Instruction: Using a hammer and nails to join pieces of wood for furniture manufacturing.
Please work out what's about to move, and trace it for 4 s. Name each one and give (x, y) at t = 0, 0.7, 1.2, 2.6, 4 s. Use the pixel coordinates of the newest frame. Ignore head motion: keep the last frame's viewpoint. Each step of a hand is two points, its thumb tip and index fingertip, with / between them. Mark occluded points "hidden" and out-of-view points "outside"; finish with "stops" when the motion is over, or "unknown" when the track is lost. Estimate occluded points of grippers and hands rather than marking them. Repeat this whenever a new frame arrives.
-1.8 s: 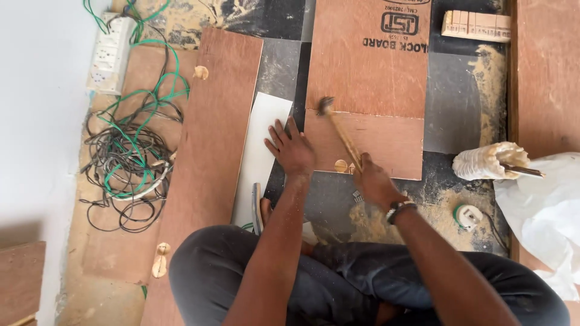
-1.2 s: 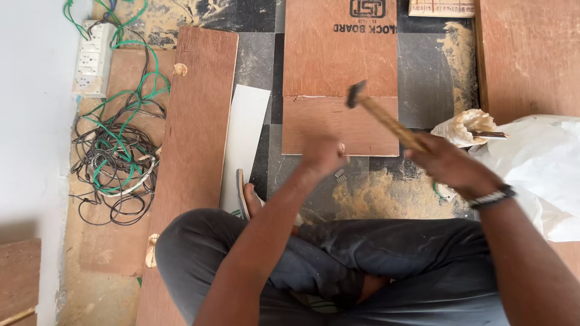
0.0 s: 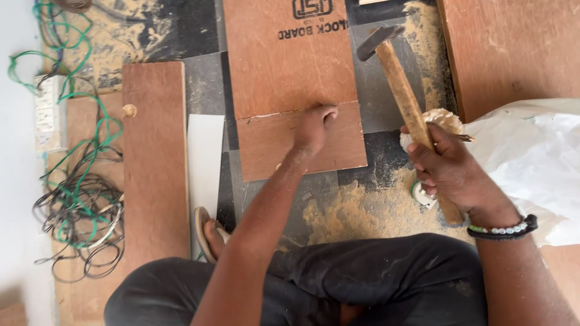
wooden-handled hammer: (412, 118) (391, 156) (395, 163) (385, 145) (364, 129)
corrugated metal fastener: (330, 115) (343, 108) (356, 111) (356, 107) (339, 99)
left hand: (335, 116)/(337, 111) (341, 113)/(341, 99) (349, 111)/(349, 110) (352, 99)/(349, 102) (328, 173)/(312, 114)
right hand: (409, 148)/(400, 139) (374, 173)/(375, 161) (379, 179)/(380, 170) (368, 180)/(373, 171) (342, 170)/(344, 163)

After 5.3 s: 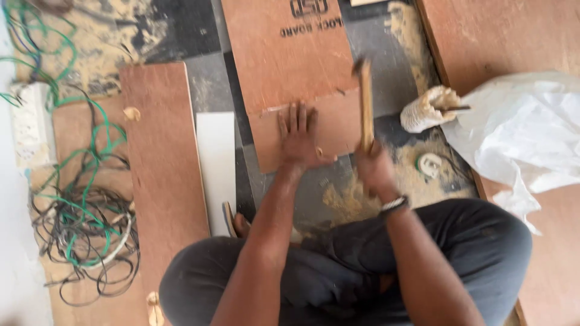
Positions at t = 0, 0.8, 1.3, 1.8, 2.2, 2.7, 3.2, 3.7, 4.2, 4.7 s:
wooden-handled hammer: (366, 118) (364, 126) (356, 126) (358, 123) (394, 116) (372, 115) (353, 123) (354, 122) (370, 113) (419, 99)
left hand: (330, 160)/(313, 107) (330, 159)/(312, 104) (329, 155)/(310, 101) (328, 153)/(310, 100) (327, 153)/(309, 100) (326, 157)/(307, 101) (326, 153)/(308, 101) (326, 154)/(307, 101) (325, 156)/(306, 101) (323, 171)/(312, 163)
right hand: (361, 145)/(364, 154) (364, 146)/(366, 148) (364, 143)/(365, 145) (356, 146)/(361, 150) (363, 135)/(364, 140) (362, 133)/(363, 134) (362, 139)/(363, 140) (357, 142)/(365, 137) (360, 145)/(363, 149) (404, 136)/(399, 129)

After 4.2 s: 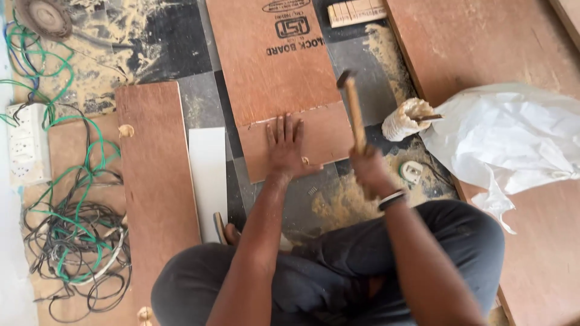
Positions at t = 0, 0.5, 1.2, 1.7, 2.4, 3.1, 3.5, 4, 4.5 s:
wooden-handled hammer: (357, 127) (397, 112) (380, 118) (347, 131) (335, 131) (334, 137) (337, 134) (327, 135) (326, 119)
corrugated metal fastener: (312, 190) (312, 190) (308, 123) (304, 106) (304, 108) (302, 109) (302, 111) (291, 106) (291, 106)
left hand: (318, 169)/(299, 118) (317, 183)/(307, 176) (309, 124)/(309, 124) (306, 112)/(300, 117) (303, 113)/(299, 117) (303, 111)/(299, 116) (302, 116)/(296, 117) (320, 168)/(285, 131) (315, 161)/(283, 129)
right hand: (350, 157)/(353, 160) (386, 145)/(382, 139) (377, 151)/(372, 146) (353, 161)/(350, 156) (345, 153)/(345, 144) (346, 157)/(343, 150) (345, 161)/(339, 154) (333, 157)/(331, 156) (330, 140)/(335, 142)

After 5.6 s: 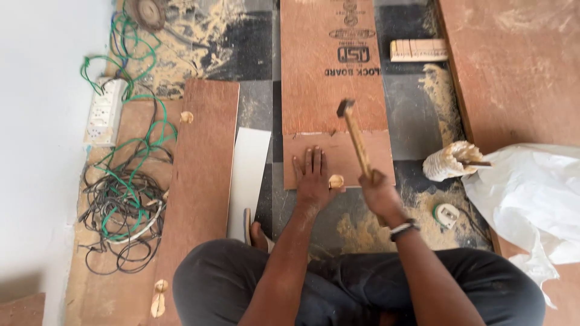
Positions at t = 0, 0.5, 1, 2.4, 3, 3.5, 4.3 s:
wooden-handled hammer: (360, 152) (380, 158) (379, 149) (345, 164) (383, 138) outside (577, 251)
long block board with joined end piece: (333, 91) (333, 91) (333, 91) (333, 91) (333, 91) (328, 38) (324, 61)
left hand: (345, 191)/(320, 151) (344, 189)/(320, 150) (343, 186)/(319, 149) (340, 187)/(316, 147) (344, 182)/(319, 143) (308, 145)/(274, 133) (298, 137)/(267, 136)
right hand: (359, 178)/(366, 181) (371, 179)/(369, 183) (376, 169)/(378, 171) (368, 172)/(369, 174) (370, 176)/(370, 175) (569, 223)/outside (374, 170)/(394, 157)

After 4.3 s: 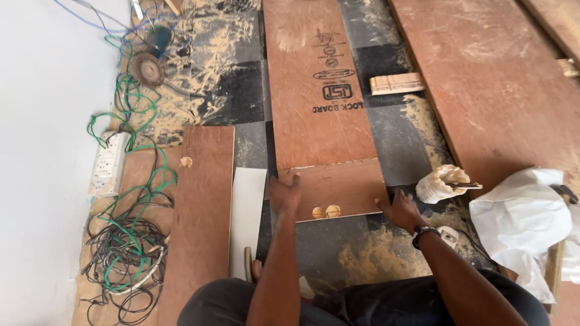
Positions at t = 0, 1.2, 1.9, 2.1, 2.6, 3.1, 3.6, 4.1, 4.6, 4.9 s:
wooden-handled hammer: (556, 245) (556, 245) (556, 245) (556, 245) (556, 245) (556, 245) outside outside outside outside
long block board with joined end piece: (317, 107) (313, 106) (298, 131) (308, 140) (337, 130) stops
white plastic bag: (521, 222) (521, 222) (521, 222) (521, 222) (521, 222) (521, 222) (521, 222) (521, 222) (568, 189) (565, 201)
left hand: (299, 174)/(271, 176) (310, 129)/(316, 137) (282, 183)/(273, 185) (288, 191)/(273, 195) (339, 193)/(312, 166) (347, 247)/(340, 190) (345, 232)/(329, 193) (348, 227)/(331, 189) stops
right hand: (375, 201)/(392, 187) (325, 212)/(340, 193) (372, 191)/(379, 197) (382, 198)/(389, 203) (399, 199)/(400, 204) (555, 247)/(578, 248) outside/(571, 253) outside (495, 208)/(544, 181) (485, 203)/(502, 205)

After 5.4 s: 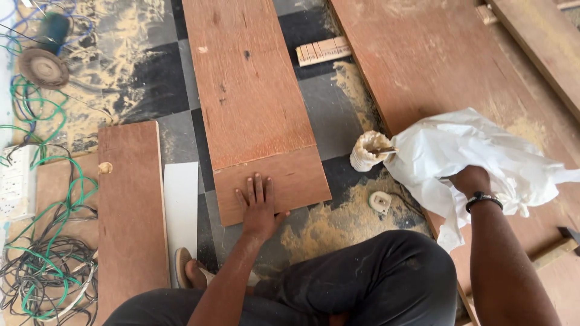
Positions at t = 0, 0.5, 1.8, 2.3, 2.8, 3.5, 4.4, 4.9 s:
wooden-handled hammer: (548, 256) (548, 256) hidden hidden hidden (283, 222) (280, 212) (260, 198)
white plastic bag: (471, 163) (476, 161) (444, 181) stops
corrugated metal fastener: hidden hidden hidden (224, 169) (239, 174) (233, 180) (236, 173) (238, 172)
small bunch of corrugated metal fasteners: hidden hidden (245, 147) (233, 149) stops
left hand: (288, 213)/(267, 179) (289, 214)/(267, 181) (250, 144)/(254, 141) (226, 164)/(226, 157) (240, 174)/(245, 166) (236, 180)/(233, 178) (234, 175)/(233, 172) (239, 176)/(236, 174)
right hand: (449, 171)/(460, 161) (462, 180)/(468, 177) unknown

